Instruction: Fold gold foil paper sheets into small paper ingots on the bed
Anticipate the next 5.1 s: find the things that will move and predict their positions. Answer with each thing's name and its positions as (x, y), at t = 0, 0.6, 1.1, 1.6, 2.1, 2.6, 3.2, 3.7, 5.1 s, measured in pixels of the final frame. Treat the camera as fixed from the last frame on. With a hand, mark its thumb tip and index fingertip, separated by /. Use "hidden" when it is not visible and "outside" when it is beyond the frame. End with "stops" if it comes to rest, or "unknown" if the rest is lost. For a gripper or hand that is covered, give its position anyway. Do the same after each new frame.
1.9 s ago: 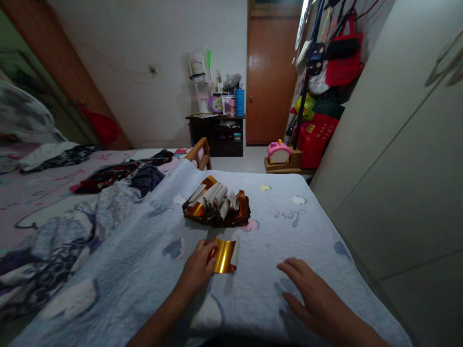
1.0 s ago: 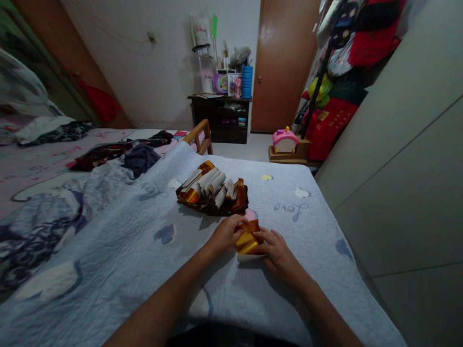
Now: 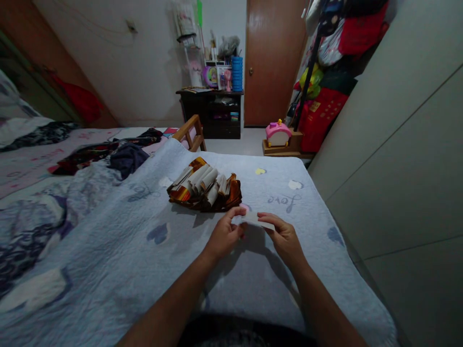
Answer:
gold foil paper sheet: (255, 222) (250, 248) stops
left hand: (248, 223)/(247, 213) (232, 264)/(244, 261) (243, 248)/(247, 248) (239, 250)/(239, 225) (237, 251)/(242, 250) (238, 252)/(242, 251) (241, 253)/(244, 249) stops
right hand: (262, 224)/(258, 222) (266, 265)/(254, 261) (259, 252)/(255, 255) (260, 242)/(262, 232) (259, 247)/(258, 248) (259, 248)/(258, 248) (260, 245)/(256, 241) stops

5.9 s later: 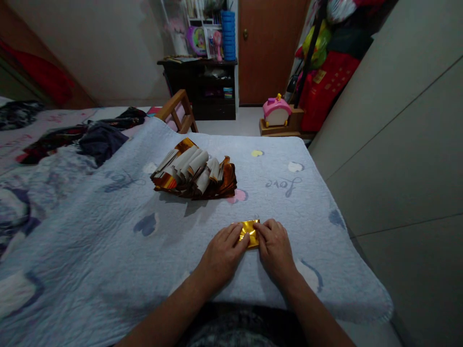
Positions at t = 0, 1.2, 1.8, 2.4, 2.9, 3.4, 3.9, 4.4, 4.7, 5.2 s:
gold foil paper sheet: (249, 233) (248, 234) (246, 235) (243, 235) (243, 236) (247, 236) (249, 235) (251, 238) (252, 229) (250, 220)
left hand: (242, 244)/(248, 237) (240, 245)/(247, 237) (241, 244)/(247, 235) (237, 257)/(246, 249) (230, 263)/(238, 256) (230, 260)/(237, 256) (246, 256)/(244, 247) (247, 226)/(247, 235) (250, 213)/(249, 220) (244, 209)/(242, 216)
right hand: (259, 231)/(252, 228) (262, 230)/(255, 228) (253, 235)/(246, 232) (246, 239)/(247, 233) (248, 244)/(247, 230) (269, 240)/(254, 228) (260, 245)/(254, 243) (255, 226)/(254, 225) (250, 214)/(252, 219) (259, 209)/(261, 216)

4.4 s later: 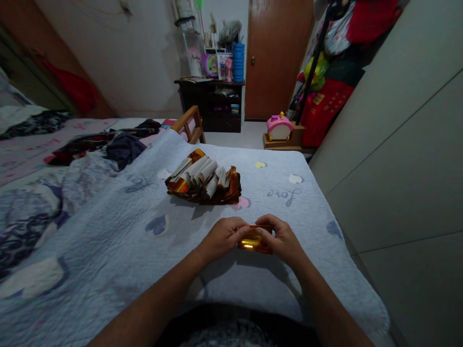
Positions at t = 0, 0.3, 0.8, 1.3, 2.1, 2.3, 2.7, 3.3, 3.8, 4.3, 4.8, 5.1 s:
gold foil paper sheet: (253, 241) (254, 232) (252, 225) (251, 220) (251, 219) (253, 225) (251, 228) (253, 230) (256, 227) (253, 222) (257, 225) (258, 227)
left hand: (250, 229)/(249, 238) (253, 218)/(251, 225) (248, 214)/(246, 221) (246, 216)/(244, 215) (246, 218)/(246, 219) (249, 223)/(249, 218) (248, 219)/(244, 207) (249, 225)/(252, 216) (247, 228)/(256, 223) (255, 235)/(258, 236) (256, 233)/(262, 231) (254, 235)/(258, 236)
right hand: (257, 230)/(256, 229) (253, 219)/(254, 224) (261, 215)/(263, 222) unknown

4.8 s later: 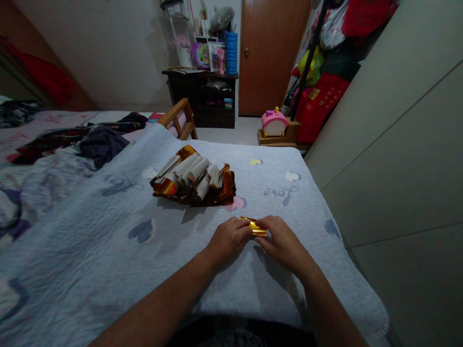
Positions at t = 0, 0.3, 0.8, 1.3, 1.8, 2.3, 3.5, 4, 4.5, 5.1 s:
left hand: (252, 236)/(259, 233) (250, 239)/(255, 239) (246, 234)/(245, 237) (243, 233)/(243, 239) (243, 234)/(241, 236) (243, 232)/(240, 234) (250, 245)/(249, 246) (254, 267)/(258, 244) (251, 236)/(250, 239) (252, 237)/(255, 237)
right hand: (258, 235)/(253, 229) (259, 238)/(255, 241) (263, 236)/(260, 239) (263, 235)/(260, 239) (263, 236)/(262, 237) (264, 235)/(262, 237) (264, 234)/(262, 231) (263, 233)/(261, 230) (264, 233)/(258, 223) (266, 236)/(259, 222)

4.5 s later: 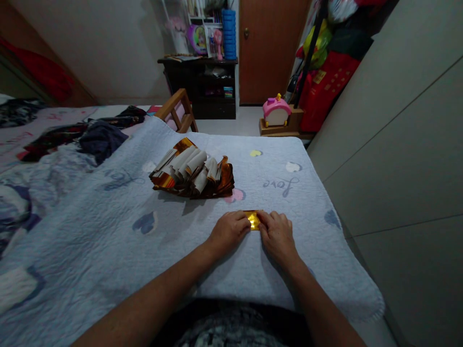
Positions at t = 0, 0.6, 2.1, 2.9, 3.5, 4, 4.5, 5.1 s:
left hand: (250, 227)/(249, 230) (250, 228)/(254, 228) (245, 226)/(243, 229) (243, 225)/(239, 227) (240, 224)/(242, 221) stops
right hand: (262, 224)/(257, 214) (264, 227)/(258, 214) (263, 224)/(262, 228) (263, 223)/(263, 226) stops

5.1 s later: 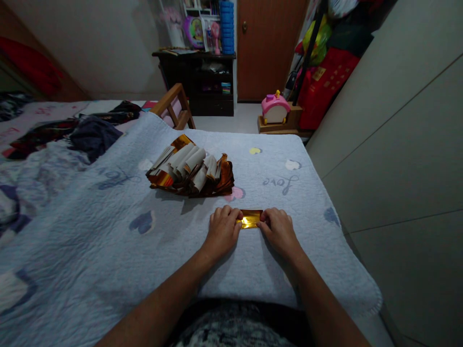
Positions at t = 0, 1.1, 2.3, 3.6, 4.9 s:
gold foil paper sheet: (250, 219) (251, 218) (251, 220) (252, 206) (249, 211)
left hand: (239, 222)/(241, 220) (239, 224)/(244, 223) (236, 241)/(244, 231) (244, 214)/(241, 204) (244, 210)/(245, 198)
right hand: (261, 222)/(261, 221) (262, 222)/(262, 222) (259, 223)/(265, 220) (253, 206)/(259, 206) (257, 198)/(254, 196)

